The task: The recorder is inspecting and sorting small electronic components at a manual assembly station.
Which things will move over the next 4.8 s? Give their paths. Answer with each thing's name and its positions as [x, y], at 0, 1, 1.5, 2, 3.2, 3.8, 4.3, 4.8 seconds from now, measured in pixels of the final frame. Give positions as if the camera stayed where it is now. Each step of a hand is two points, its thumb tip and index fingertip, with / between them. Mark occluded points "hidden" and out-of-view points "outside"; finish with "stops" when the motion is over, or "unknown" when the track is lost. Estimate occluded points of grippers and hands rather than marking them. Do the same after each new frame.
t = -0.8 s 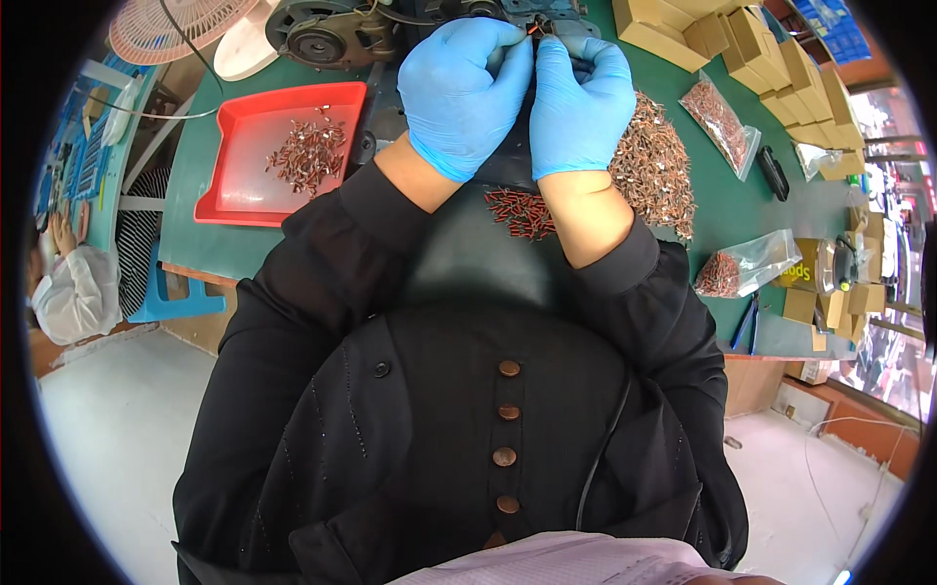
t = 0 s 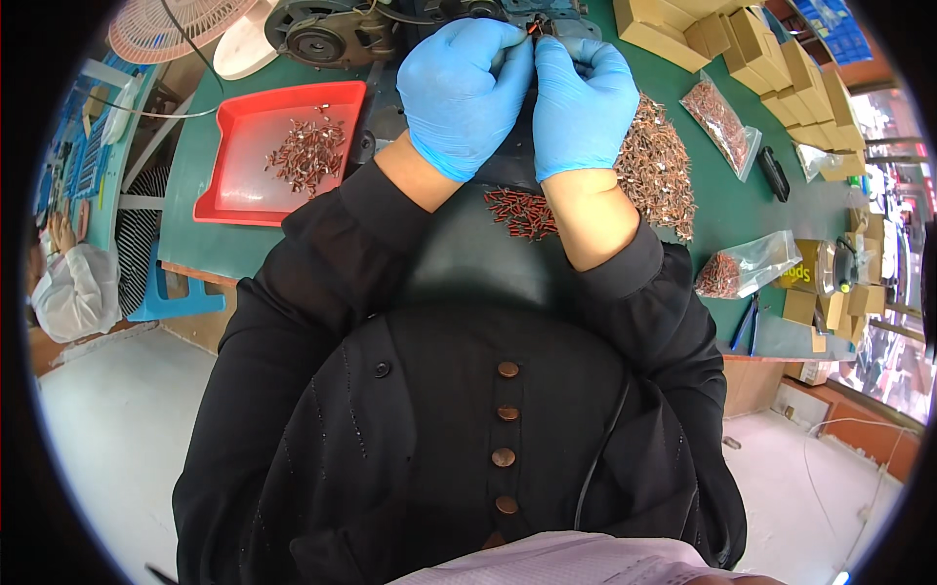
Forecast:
small red cylindrical component: [533, 28] [522, 45] [546, 115] [551, 169] [486, 190] [502, 190] [507, 201] [543, 283]
small copper metal terminal: [542, 29] [537, 51] [565, 112] [582, 163] hidden hidden hidden hidden
small copper metal terminal: hidden hidden hidden hidden hidden [579, 229] [581, 219] [544, 243]
left hand: [523, 44]/[516, 38] [510, 66]/[504, 61] [523, 136]/[524, 116] [533, 189]/[530, 172] [477, 197]/[474, 193] [489, 198]/[488, 193] [497, 211]/[498, 204] [517, 277]/[525, 276]
right hand: [542, 41]/[550, 49] [555, 55]/[556, 60] [574, 130]/[560, 107] [602, 168]/[588, 152] [636, 259]/[639, 250] [594, 236]/[596, 231] [584, 230]/[581, 217] [560, 245]/[554, 229]

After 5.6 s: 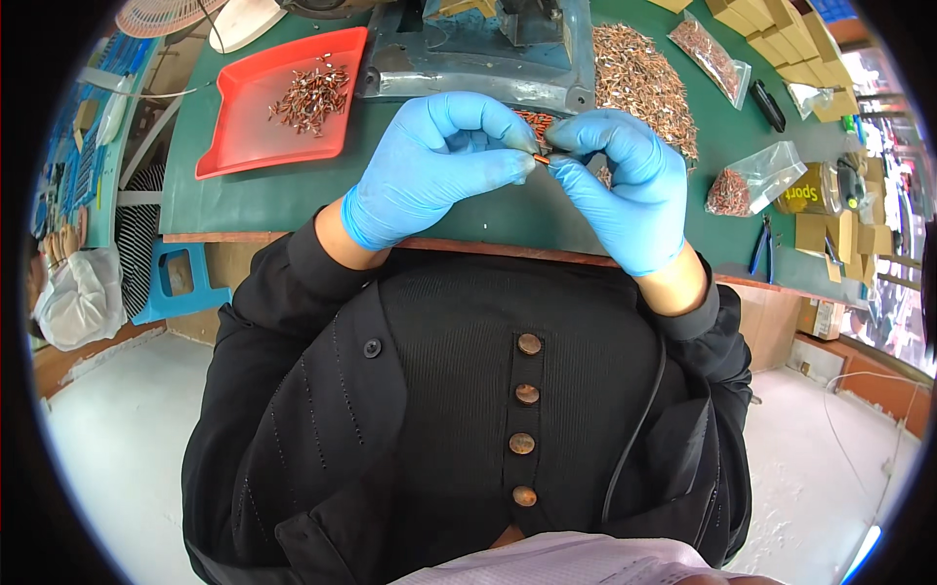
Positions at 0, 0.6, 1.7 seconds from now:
small red cylindrical component: [540, 158] [515, 31] outside
small copper metal terminal: [550, 156] [562, 57] hidden
left hand: [519, 168]/[521, 150] [500, 47]/[501, 36] outside
right hand: [561, 162]/[559, 134] [564, 66]/[566, 60] unknown

